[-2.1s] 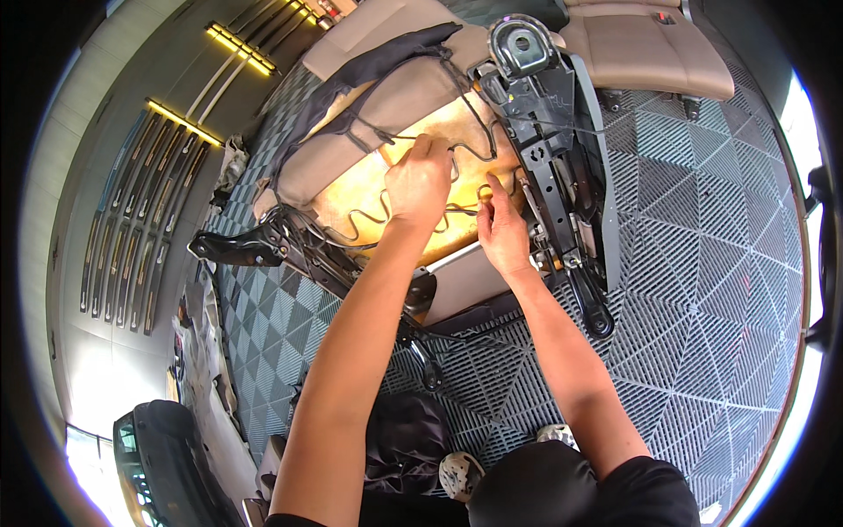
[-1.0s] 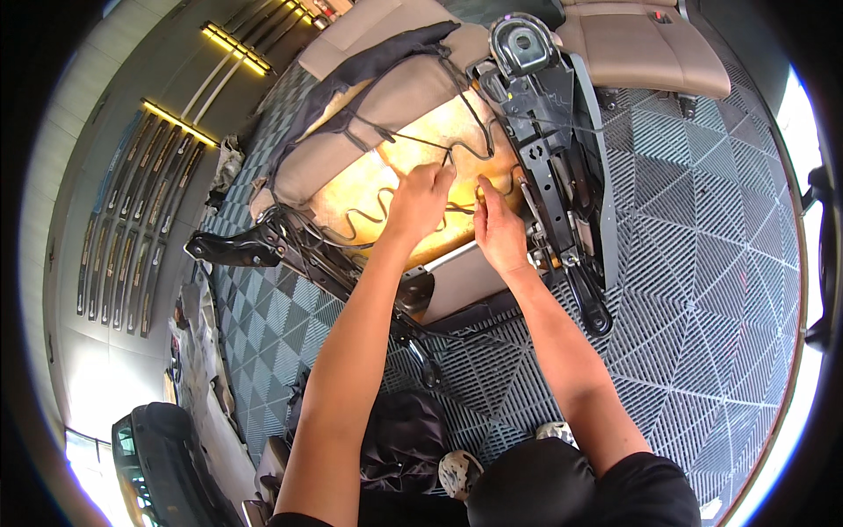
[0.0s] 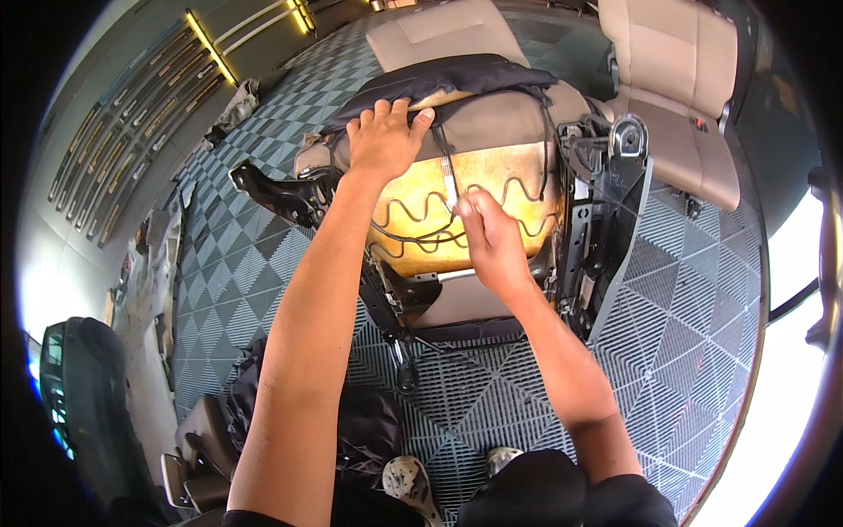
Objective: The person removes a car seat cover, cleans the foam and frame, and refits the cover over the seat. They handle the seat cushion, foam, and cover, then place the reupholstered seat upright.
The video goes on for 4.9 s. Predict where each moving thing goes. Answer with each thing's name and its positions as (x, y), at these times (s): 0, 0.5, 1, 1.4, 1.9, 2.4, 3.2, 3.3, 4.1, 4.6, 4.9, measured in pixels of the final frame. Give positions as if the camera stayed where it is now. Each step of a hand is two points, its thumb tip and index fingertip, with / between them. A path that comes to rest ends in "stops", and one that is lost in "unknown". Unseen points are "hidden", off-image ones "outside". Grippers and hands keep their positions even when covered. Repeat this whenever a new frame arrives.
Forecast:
thin black cord: (466, 200) (518, 132) (446, 100) (471, 101) (503, 226) (377, 201) (347, 172) (347, 168) (366, 169) (427, 160) (381, 197)
left hand: (429, 112)/(401, 104) (451, 125)/(409, 99) (446, 146)/(407, 100) (458, 156)/(422, 115) (467, 165)/(430, 114) (235, 208)/(233, 192) (275, 150)/(305, 161) (269, 143)/(307, 153) (373, 155)/(356, 170) (370, 139)/(374, 153) (368, 137)/(372, 148)
right hand: (463, 205)/(462, 209) (551, 143)/(529, 142) (460, 92)/(459, 116) (489, 79)/(477, 108) (496, 234)/(504, 223) (377, 207)/(383, 211) (392, 171)/(390, 178) (397, 165)/(392, 175) (367, 182)/(377, 183) (623, 151)/(602, 172) (430, 237)/(435, 253)

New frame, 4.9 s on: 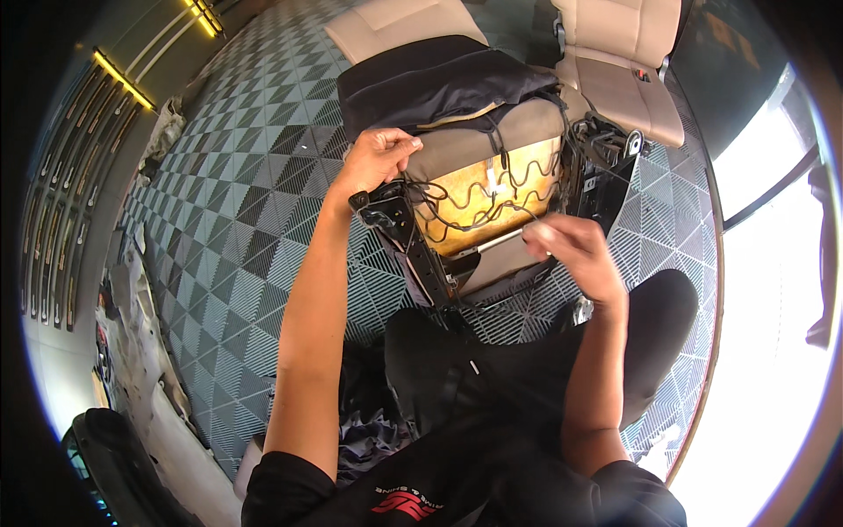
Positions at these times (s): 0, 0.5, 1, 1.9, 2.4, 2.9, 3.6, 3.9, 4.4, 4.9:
thin black cord: (481, 204) (426, 206) (422, 209) (437, 213) hidden hidden hidden (559, 173) (581, 185) (531, 177)
left hand: (418, 144)/(418, 152) (415, 144)/(418, 149) (417, 143)/(418, 148) (417, 139)/(420, 139) (374, 162)/(380, 153) (390, 147)/(391, 132) (406, 116)/(405, 108) (463, 166)/(462, 103) (463, 172)/(462, 109) (448, 177)/(452, 112)
right hand: (540, 231)/(535, 239) (422, 220)/(425, 211) (421, 216)/(423, 210) (437, 231)/(435, 216) (383, 174)/(384, 186) (399, 221)/(395, 228) (559, 354)/(562, 346) (556, 177)/(560, 170) (589, 186)/(583, 203) (518, 198)/(522, 181)

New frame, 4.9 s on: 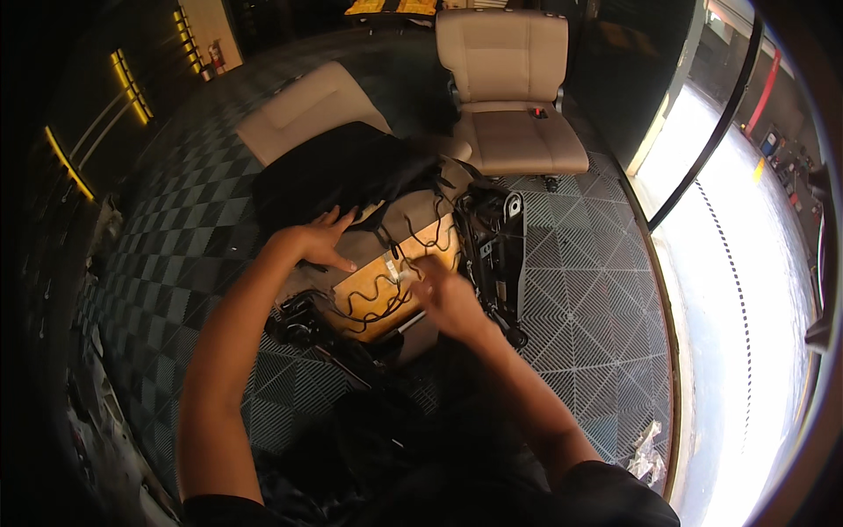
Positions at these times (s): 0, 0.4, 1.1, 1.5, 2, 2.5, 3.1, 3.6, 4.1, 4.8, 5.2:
black fabric seat cover: (339, 171) (339, 171) (338, 173) (340, 167) (345, 180) (352, 199) (352, 199) (352, 199) (352, 199) (352, 199) (288, 213)
thin black cord: (421, 263) (438, 206) (431, 199) (424, 226) (466, 332) (616, 244) hidden hidden hidden hidden hidden
left hand: (353, 276)/(349, 210) (355, 270)/(340, 217) (417, 180)/(417, 176) (391, 166)/(391, 174) (396, 167)/(395, 176) (409, 282)/(409, 276) (448, 370)/(432, 358) (510, 347)/(510, 346) (338, 357)/(323, 339) (236, 413)/(234, 406) (309, 295)/(312, 295)
right hand: (413, 286)/(415, 269) (438, 218)/(442, 207) (433, 204)/(432, 209) (433, 238)/(433, 253) (516, 415)/(526, 413) (670, 267)/(674, 256) (565, 317)/(569, 302) (542, 294)/(546, 283) (534, 283)/(539, 273) (504, 278)/(505, 267) (408, 250)/(405, 237)

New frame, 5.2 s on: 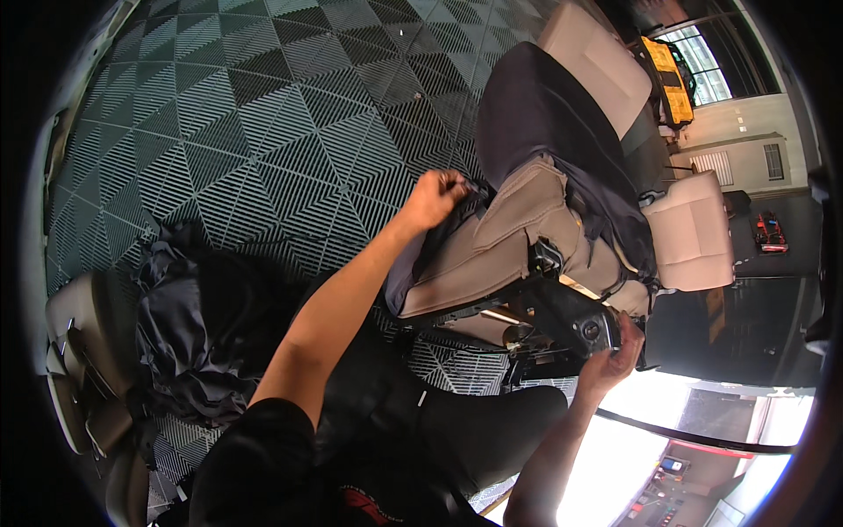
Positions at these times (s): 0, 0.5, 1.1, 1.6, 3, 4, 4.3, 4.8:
black fabric seat cover: (553, 125) (567, 138) (594, 148) (616, 132) (623, 132) (613, 158) (603, 151) (590, 131)
left hand: (468, 189)/(465, 190) (476, 191)/(479, 193) (571, 192)/(573, 167) (582, 112)/(565, 114) (605, 154)/(588, 148) (640, 129)/(642, 126) (621, 110)/(616, 95) (611, 211)/(590, 180)
right hand: (616, 325)/(624, 315) (628, 272)/(638, 262) (628, 228)/(627, 230) (637, 201)/(648, 191) (638, 205)/(644, 192) (606, 254)/(615, 253) (606, 255)/(614, 257) (621, 262)/(637, 249)

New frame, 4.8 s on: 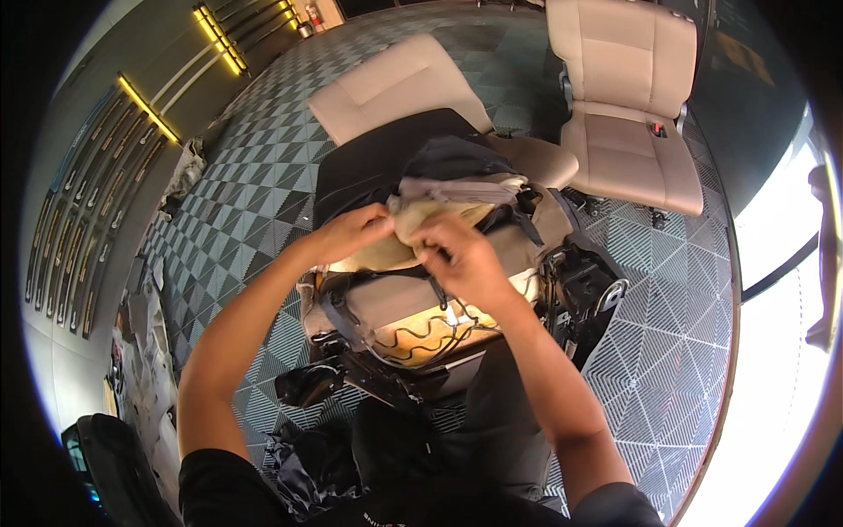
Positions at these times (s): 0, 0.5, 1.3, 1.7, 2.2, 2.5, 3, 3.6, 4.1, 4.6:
left hand: (394, 229)/(387, 217) (329, 274)/(327, 200) (363, 357)/(346, 329) (428, 314)/(426, 312) (477, 386)/(477, 364) (480, 389)/(473, 355) (241, 312)/(294, 313) (341, 462)/(368, 447) outside (174, 439)/(215, 409)
right hand: (420, 262)/(415, 237) (442, 222)/(449, 150) (467, 310)/(488, 270) (469, 325)/(476, 312) (494, 375)/(502, 342) (487, 374)/(489, 344) (577, 245)/(582, 233) (617, 346)/(614, 296) (616, 459)/(647, 412) outside/(676, 509)

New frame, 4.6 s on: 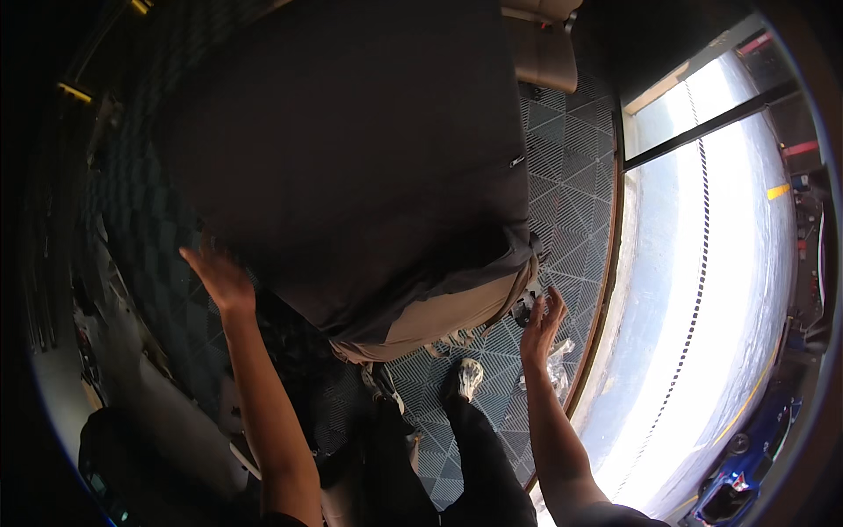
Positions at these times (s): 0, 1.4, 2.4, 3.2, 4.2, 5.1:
black fabric seat cover: (362, 165) (525, 449) (516, 441) (508, 434) (424, 336) (520, 463)
left hand: (187, 255)/(208, 237) (492, 361)/(487, 358) (532, 336)/(530, 344) (582, 346)/(558, 358) (370, 356)/(362, 347) (426, 398)/(418, 405)
right hand: (541, 297)/(550, 288) (546, 378)/(538, 380) (567, 379)/(562, 383) (609, 388)/(592, 405) (441, 412)/(437, 402) (444, 460)/(439, 454)

